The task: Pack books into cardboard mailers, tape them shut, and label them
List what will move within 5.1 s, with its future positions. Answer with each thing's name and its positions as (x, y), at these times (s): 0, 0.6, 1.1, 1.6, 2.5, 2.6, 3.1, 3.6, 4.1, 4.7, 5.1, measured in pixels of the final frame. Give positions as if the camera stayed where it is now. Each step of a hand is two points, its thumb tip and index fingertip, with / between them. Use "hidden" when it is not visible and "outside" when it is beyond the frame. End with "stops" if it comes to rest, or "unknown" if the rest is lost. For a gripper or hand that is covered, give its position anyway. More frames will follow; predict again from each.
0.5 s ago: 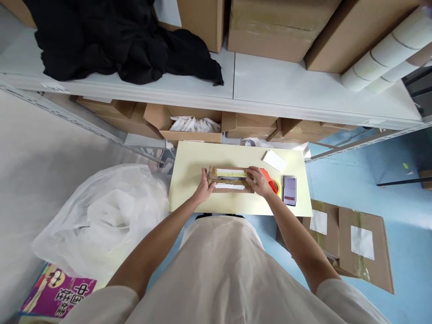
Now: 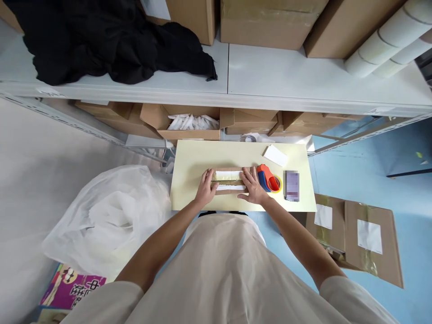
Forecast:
small cardboard mailer box: (229, 181) (234, 182) (231, 182) (225, 192) (221, 191) (221, 191) (221, 191) (226, 188) (223, 189) (226, 188) (226, 181)
orange and blue tape dispenser: (269, 179) (269, 179) (266, 175) (235, 185) (238, 184) (238, 184) (242, 184) (238, 186) (238, 185) (272, 189) (263, 183)
left hand: (217, 182)/(213, 168) (224, 198)/(223, 171) (224, 200)/(224, 172) (216, 206)/(219, 178) (220, 180)/(220, 183) (216, 178)/(219, 182) (197, 182)/(197, 185) (204, 185)/(205, 182) (214, 211)/(210, 173) (211, 201)/(218, 174) (217, 196)/(220, 167)
right hand: (236, 196)/(240, 172) (248, 191)/(252, 173) (265, 178)/(266, 179) (236, 176)/(248, 183) (239, 176)/(251, 183) (241, 176)/(252, 183) (240, 178)/(252, 185) (237, 180)/(246, 185) (237, 180)/(244, 184) (268, 183)/(277, 189) (262, 177)/(267, 182)

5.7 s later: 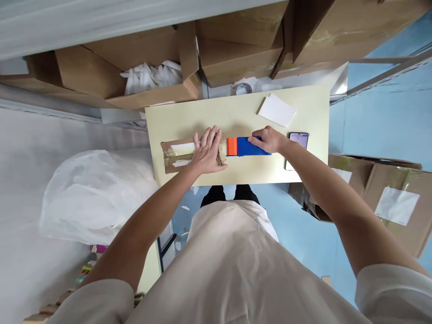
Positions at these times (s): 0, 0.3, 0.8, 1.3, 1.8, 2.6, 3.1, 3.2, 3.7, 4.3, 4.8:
small cardboard mailer box: (192, 154) (192, 154) (191, 155) (191, 154) (193, 154) (195, 156) (189, 153) (190, 152) (198, 148) (205, 152) (205, 152)
orange and blue tape dispenser: (248, 146) (260, 146) (244, 146) (267, 144) (266, 148) (266, 148) (266, 148) (266, 147) (251, 143) (253, 159) (250, 175)
left hand: (227, 166)/(220, 131) (229, 171)/(223, 134) (230, 171)/(230, 152) (196, 156)/(180, 131) unknown
right hand: (248, 138)/(255, 146) (255, 140)/(266, 145) (224, 144)/(233, 147) (262, 147)/(268, 148) (216, 173)/(227, 145) (215, 153)/(219, 149) (236, 153)/(243, 144) (250, 158)/(257, 151) (256, 151)/(255, 150) (269, 158)/(262, 164) (258, 163)/(251, 172)

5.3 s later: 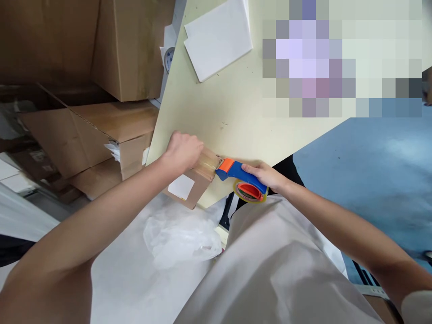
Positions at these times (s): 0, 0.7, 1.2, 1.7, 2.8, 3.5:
small cardboard mailer box: (191, 178) (186, 182) (179, 175) (178, 179) (178, 177) (159, 174)
orange and blue tape dispenser: (243, 179) (234, 172) (217, 137) (230, 152) (250, 178) (208, 130)
left hand: (196, 156)/(193, 157) (194, 182)/(194, 155) (195, 162)/(176, 133) (196, 164)/(183, 138) (186, 160)/(162, 137) (191, 174)/(153, 144)
right hand: (242, 165)/(240, 175) (230, 158)/(222, 157) (204, 123)/(204, 134) (216, 153)/(219, 132) (255, 191)/(234, 164) (205, 146)/(188, 127)

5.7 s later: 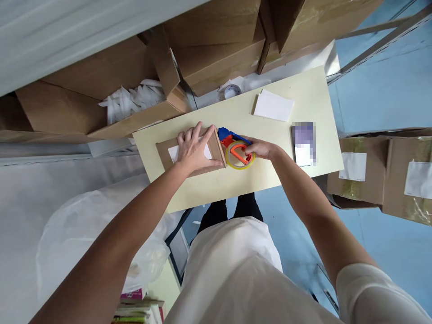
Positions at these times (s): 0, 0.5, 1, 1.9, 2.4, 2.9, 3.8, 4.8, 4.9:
small cardboard mailer box: (191, 153) (194, 162) (196, 162) (201, 161) (200, 160) (202, 161) (211, 165) (208, 168) (210, 168)
orange and blue tape dispenser: hidden (252, 162) (262, 158) hidden hidden hidden hidden hidden hidden
left hand: (222, 165)/(212, 127) (223, 177)/(219, 140) (210, 165)/(196, 136) (188, 174)/(163, 157) (178, 174)/(171, 162) (167, 173)/(184, 169) (185, 172)/(190, 182) (233, 180)/(218, 149) (238, 159)/(225, 136)

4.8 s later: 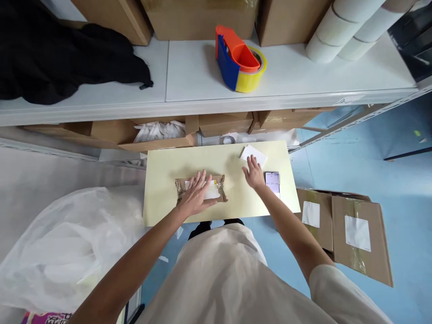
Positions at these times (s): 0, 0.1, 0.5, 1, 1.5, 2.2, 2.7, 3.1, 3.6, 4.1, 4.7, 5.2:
white shipping label: hidden hidden (252, 157) (254, 157) (240, 147) (227, 152) (229, 152) (227, 152) (228, 179) (191, 212) (175, 230) (158, 235)
left hand: (217, 201)/(212, 177) (223, 186)/(218, 169) (241, 168)/(235, 165) (245, 170)/(240, 165) (242, 155)/(242, 154) (242, 151)/(243, 156) (238, 147)/(238, 152) (234, 147)/(233, 148) (214, 184)/(212, 179) (179, 231)/(186, 219) (162, 252)/(172, 243) (160, 252)/(167, 255)
right hand: (243, 169)/(246, 157) (249, 163)/(251, 154) (253, 172)/(248, 164) (253, 168)/(252, 170) (249, 155)/(255, 146) (245, 153)/(243, 154) (250, 159)/(246, 149) (248, 155)/(250, 141) (240, 174)/(243, 162) (190, 228)/(179, 222) (176, 249)/(163, 246) (160, 256)/(158, 256)

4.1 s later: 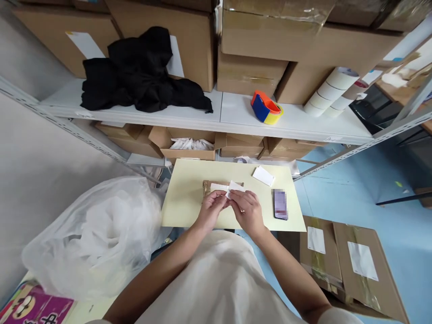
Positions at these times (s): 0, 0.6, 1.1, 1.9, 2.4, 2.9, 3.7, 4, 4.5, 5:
white shipping label: (234, 189) (224, 198) (212, 200) (223, 192) (239, 200) (223, 188) (226, 208) (223, 194) stops
label backing paper: hidden hidden hidden (203, 185) (187, 136) hidden hidden hidden hidden hidden
left hand: (228, 198)/(228, 197) (218, 209)/(217, 211) (212, 213)/(214, 218) (188, 177)/(189, 181) (184, 140)/(186, 142) (221, 199)/(217, 188) (213, 204)/(211, 206) (210, 193)/(211, 193) (211, 192)/(209, 189) (218, 207)/(220, 191)
right hand: (232, 201)/(224, 196) (222, 214)/(213, 210) (212, 215)/(210, 216) (236, 196)/(237, 201) (246, 203)/(246, 208) (231, 188)/(231, 195) (241, 200)/(242, 206) (236, 192)/(236, 194) (235, 192)/(235, 193) (224, 205)/(230, 190)

